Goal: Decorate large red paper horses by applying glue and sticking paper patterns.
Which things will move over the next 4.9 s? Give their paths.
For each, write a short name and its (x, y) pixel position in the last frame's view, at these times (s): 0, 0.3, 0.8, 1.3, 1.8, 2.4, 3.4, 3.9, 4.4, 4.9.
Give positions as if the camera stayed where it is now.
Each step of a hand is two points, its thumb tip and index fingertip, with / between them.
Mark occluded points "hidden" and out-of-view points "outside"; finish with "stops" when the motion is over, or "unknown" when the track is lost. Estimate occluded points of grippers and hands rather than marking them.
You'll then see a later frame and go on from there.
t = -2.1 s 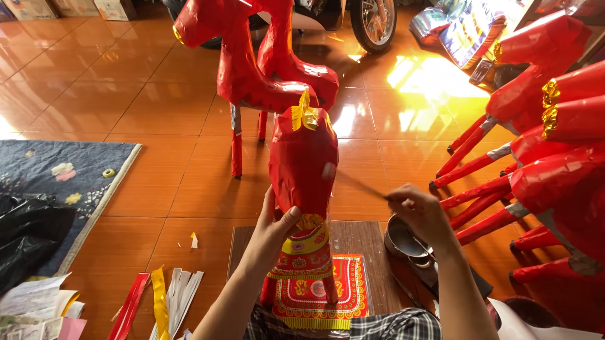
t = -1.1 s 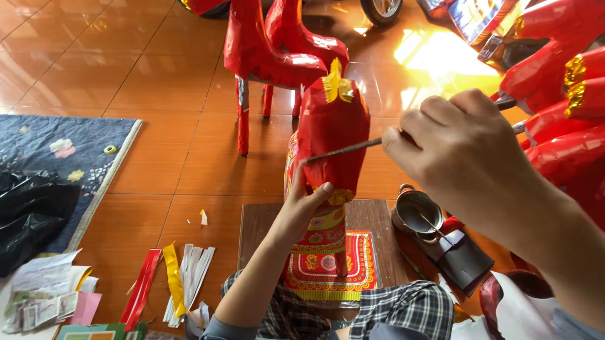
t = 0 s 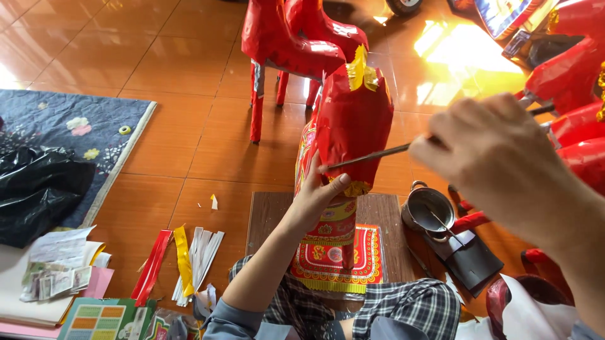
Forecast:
decorated red paper horse: (340, 170) (342, 172) (338, 170) (339, 170) (338, 170) (335, 167) (332, 168) (333, 165) (328, 166) (319, 171)
long glue brush: (425, 143) (426, 133) (434, 177) (456, 183) (440, 181) (408, 200) (355, 230) (343, 235) (361, 235) (372, 186)
left hand: (347, 175)/(338, 146) (348, 177)/(337, 151) (337, 198)/(337, 165) (334, 191)/(338, 164) (339, 193)/(341, 174) (335, 182)/(335, 153) (330, 172)/(336, 154) (305, 162)/(329, 153) (318, 163)/(334, 152) (305, 175)/(323, 163)
right hand: (457, 141)/(434, 136) (443, 123)/(436, 127) (395, 180)/(401, 180) (484, 176)/(474, 188) (451, 186)/(447, 180) (413, 207)/(412, 200) (351, 255)/(352, 250) (350, 265)/(343, 248) (363, 251)/(354, 245) (376, 209)/(370, 199)

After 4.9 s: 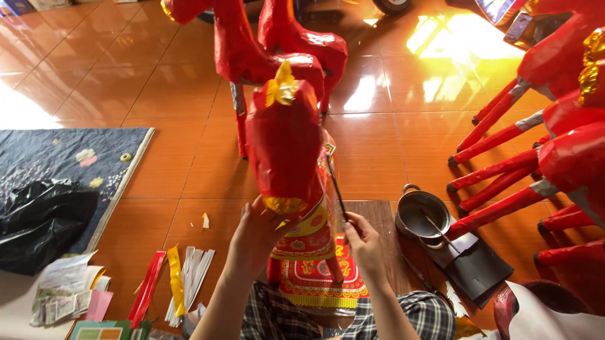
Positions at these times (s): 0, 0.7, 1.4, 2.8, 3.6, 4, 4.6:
decorated red paper horse: (295, 189) (290, 178) (288, 177) (328, 188) (329, 185) (309, 186) (287, 191)
long glue brush: (340, 203) (404, 216) (399, 227) (255, 84) (241, 111) (375, 134) (340, 204)
left hand: (251, 203)/(275, 187) (309, 213)/(322, 211) (322, 282)/(328, 272) (277, 267)/(272, 257) (277, 265)/(271, 255) (281, 270)/(264, 244) (279, 262)/(271, 254)
right hand: (345, 228)/(340, 217) (399, 231)/(404, 224) (395, 239)/(400, 232) (233, 135)/(229, 139) (239, 134)/(226, 138) (373, 161)/(365, 146) (347, 227)/(345, 208)

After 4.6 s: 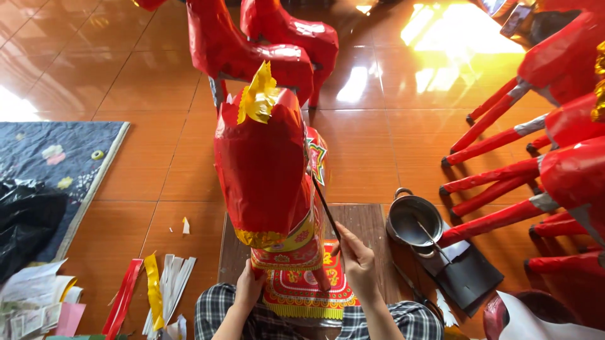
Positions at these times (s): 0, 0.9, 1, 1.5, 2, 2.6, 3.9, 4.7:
decorated red paper horse: (274, 194) (302, 187) stops
long glue brush: (331, 217) (425, 233) (420, 233) (422, 242) (422, 242) (422, 242) hidden hidden
left hand: (265, 272)/(257, 263) (203, 290)/(195, 278) (158, 322)/(150, 316) outside outside outside (145, 318)/(147, 315) (235, 282)/(237, 277)
right hand: (338, 246)/(336, 225) (426, 247)/(422, 235) (415, 249)/(414, 241) (407, 273)/(412, 274) (406, 270)/(409, 276) (405, 272)/(410, 273) (337, 288)/(338, 280) (329, 281)/(328, 259)

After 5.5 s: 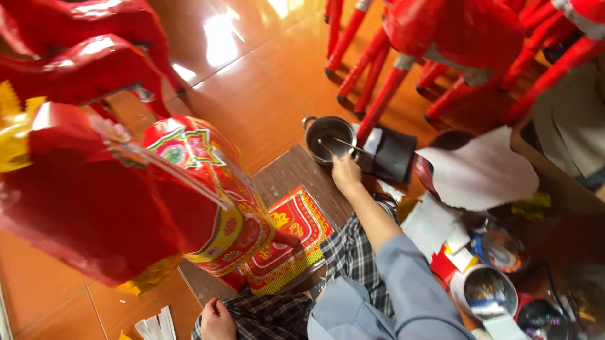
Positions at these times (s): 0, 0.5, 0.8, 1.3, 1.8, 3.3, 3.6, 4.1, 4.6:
long glue brush: (330, 152) (322, 171) (309, 154) (200, 171) (199, 193) (230, 156) (329, 143) (334, 154) (339, 164)
left hand: (217, 301)/(215, 297) (218, 304)/(218, 300) (218, 304)/(218, 300) (219, 303)/(220, 300) (219, 302)/(221, 299) (218, 306)/(220, 304) (220, 310)/(218, 304) (238, 301)/(237, 301) (391, 281)/(398, 268)
right hand: (338, 163)/(335, 160) (328, 183)/(323, 184) (319, 164)/(316, 170) (222, 189)/(195, 183) (220, 192)/(173, 205) (231, 158)/(224, 154) (338, 155)/(337, 145) (357, 184)/(364, 165) (428, 247)/(427, 245)

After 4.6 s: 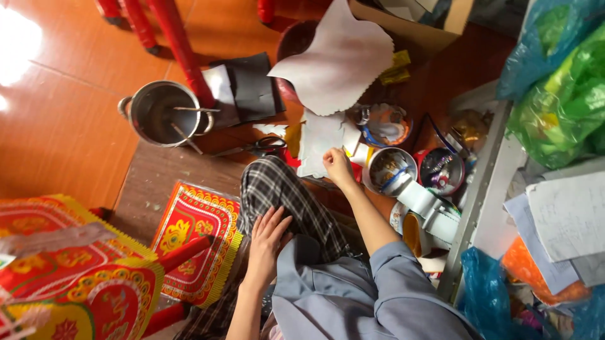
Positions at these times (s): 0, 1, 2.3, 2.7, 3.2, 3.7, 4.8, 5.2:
bunch of white paper cutouts: hidden hidden hidden (268, 126) (193, 269) outside outside outside
left hand: (290, 234)/(292, 218) (297, 238)/(294, 209) (291, 235)/(290, 213) (267, 256)/(263, 240) (193, 274)/(180, 267) outside outside outside
right hand: (326, 161)/(325, 160) (428, 169)/(425, 158) (306, 148)/(304, 146) (277, 131)/(280, 124) (197, 266)/(201, 269) outside outside outside

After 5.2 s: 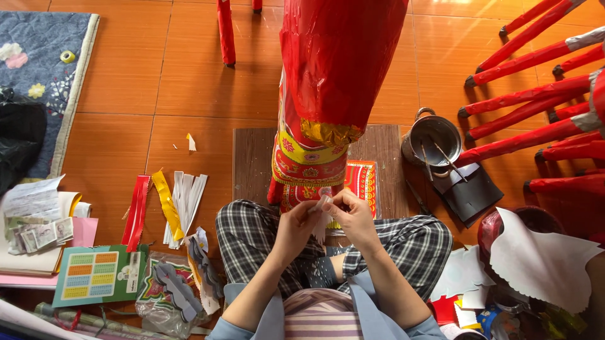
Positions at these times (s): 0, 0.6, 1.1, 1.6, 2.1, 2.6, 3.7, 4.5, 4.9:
bunch of white paper cutouts: (322, 213) (322, 213) (320, 216) (321, 202) (313, 206) (317, 196) (329, 207) (329, 200) (327, 210)
single white fringed paper cutout: hidden hidden hidden hidden (260, 213) (260, 246) (249, 261) stops
left hand: (319, 211)/(323, 204) (315, 206)/(314, 201) (313, 206)/(321, 216) (318, 209)/(318, 202) (259, 197)/(258, 197) (259, 241)/(260, 242) (325, 227)/(325, 225) (328, 218)/(328, 215) (320, 216)/(319, 219)
right hand: (323, 205)/(328, 209) (323, 208)/(326, 210) (325, 207)/(325, 201) (322, 201)/(320, 200) (318, 194)/(322, 193) (324, 189)/(326, 185) (333, 199)/(335, 192) (340, 201)/(336, 187) (339, 202)/(337, 188)

